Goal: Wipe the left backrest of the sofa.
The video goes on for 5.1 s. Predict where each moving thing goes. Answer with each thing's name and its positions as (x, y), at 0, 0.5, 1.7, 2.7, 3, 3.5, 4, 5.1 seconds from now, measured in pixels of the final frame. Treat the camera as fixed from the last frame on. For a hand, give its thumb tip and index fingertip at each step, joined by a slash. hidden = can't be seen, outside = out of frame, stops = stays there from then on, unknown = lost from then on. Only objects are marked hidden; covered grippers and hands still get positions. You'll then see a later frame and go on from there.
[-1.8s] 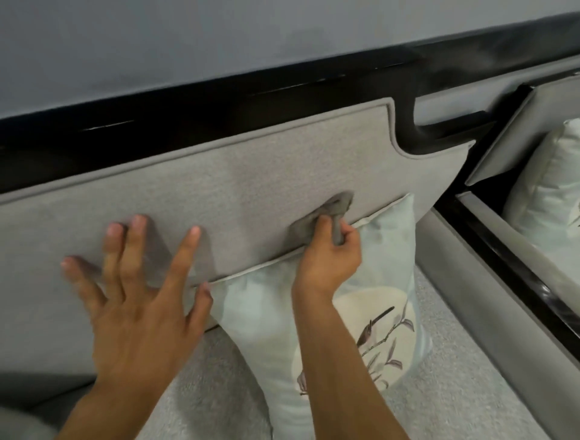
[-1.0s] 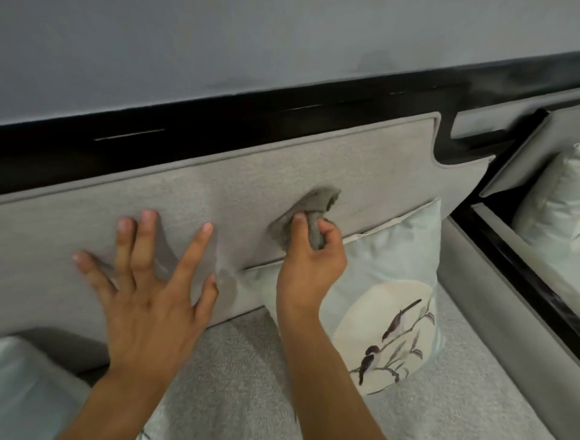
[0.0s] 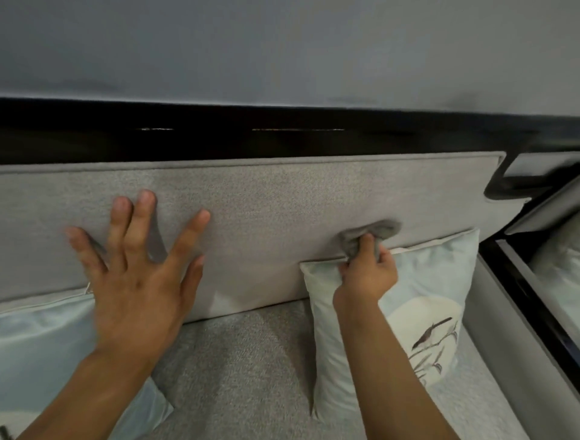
gray cleaning cloth: (369, 236) (278, 258) (199, 288) (201, 296) (205, 308) (272, 295) (265, 295) (196, 311)
left hand: (198, 249)/(192, 205) (194, 250)/(194, 209) (125, 299)/(105, 258) (149, 306)/(134, 281) (147, 306)/(133, 281) (155, 308)/(135, 283) (177, 311)/(155, 280) (153, 326)/(146, 298)
right hand: (365, 237)/(364, 247) (278, 261)/(281, 263) (200, 292)/(199, 296) (197, 298)/(199, 302) (199, 312)/(198, 314) (270, 298)/(269, 303) (263, 299)/(263, 302) (193, 310)/(194, 317)

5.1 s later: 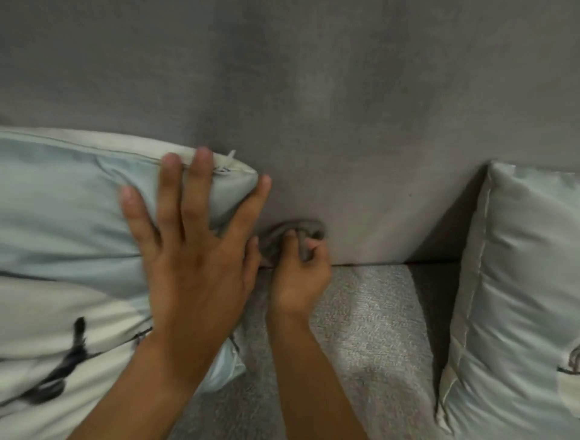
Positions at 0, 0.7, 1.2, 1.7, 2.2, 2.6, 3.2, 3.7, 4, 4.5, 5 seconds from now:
gray cleaning cloth: (295, 235) hidden outside outside outside outside outside outside outside outside outside
left hand: (250, 231)/(254, 174) outside unknown

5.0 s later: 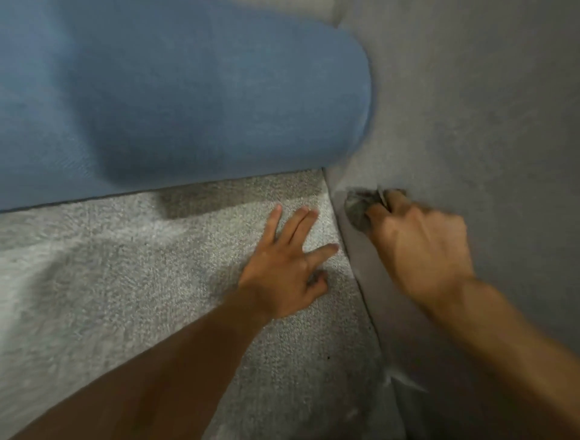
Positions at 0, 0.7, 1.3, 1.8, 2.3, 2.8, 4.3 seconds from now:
gray cleaning cloth: (364, 205) (371, 254) (352, 229) (347, 177) (390, 236) outside hidden
left hand: (327, 276)/(335, 244) (331, 277)/(336, 242) (330, 276)/(335, 245) (328, 276)/(336, 245) (328, 274)/(335, 244) (440, 293)/(435, 217) unknown
right hand: (405, 242)/(391, 227) (399, 262)/(407, 252) (382, 237)/(384, 223) (370, 176)/(377, 172) (433, 269)/(421, 252) outside unknown

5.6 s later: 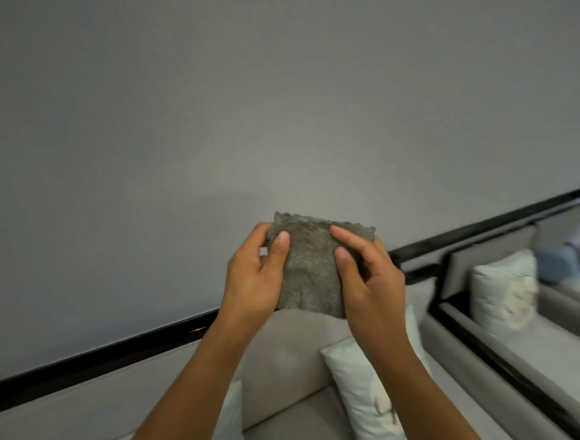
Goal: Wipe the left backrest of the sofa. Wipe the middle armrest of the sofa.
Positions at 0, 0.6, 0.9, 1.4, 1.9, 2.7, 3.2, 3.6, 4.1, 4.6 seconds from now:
gray cleaning cloth: (314, 263) hidden hidden hidden outside outside outside (573, 391) (536, 370) (546, 378)

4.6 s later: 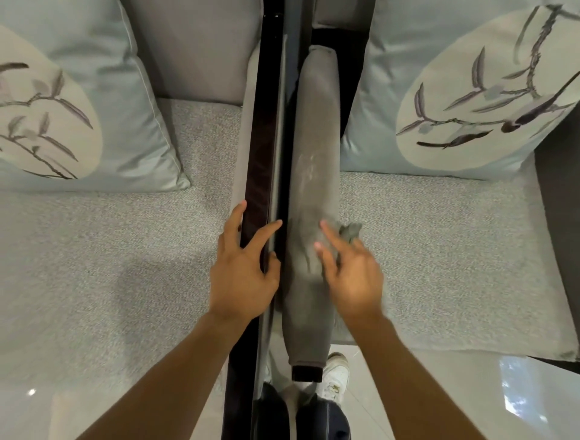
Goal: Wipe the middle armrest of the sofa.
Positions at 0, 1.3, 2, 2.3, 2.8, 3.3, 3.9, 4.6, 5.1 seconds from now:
gray cleaning cloth: (319, 243) (307, 258) (312, 151) (310, 160) (311, 150) (310, 135) (322, 92) (323, 91) (321, 118)
left hand: (274, 253)/(279, 219) (274, 239)/(267, 205) (281, 168)/(277, 142) (279, 167)/(276, 143) (279, 168)/(276, 143) (280, 168)/(277, 142) (280, 171)/(277, 144) (283, 174)/(278, 147) (284, 174)/(278, 147)
right hand: (322, 241)/(323, 221) (297, 271)/(298, 246) (306, 161)/(309, 141) (301, 175)/(300, 155) (301, 167)/(300, 144) (299, 148)/(298, 127) (321, 95)/(328, 81) (309, 100)/(318, 80) (313, 124)/(330, 103)

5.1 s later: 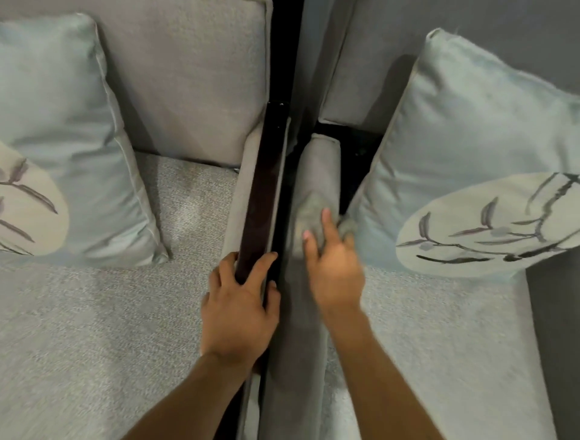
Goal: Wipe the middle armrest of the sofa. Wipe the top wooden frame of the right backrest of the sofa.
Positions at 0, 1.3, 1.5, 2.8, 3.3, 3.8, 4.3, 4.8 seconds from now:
gray cleaning cloth: (318, 222) (326, 390) (327, 383) hidden (323, 319) (464, 325) outside outside
left hand: (272, 285)/(268, 252) (303, 361)/(280, 320) (302, 361)/(280, 318) (180, 304)/(176, 286) (305, 361)/(294, 329) (296, 310)/(280, 293) outside outside
right hand: (309, 231)/(329, 206) (314, 397)/(338, 363) (310, 398)/(335, 362) unknown

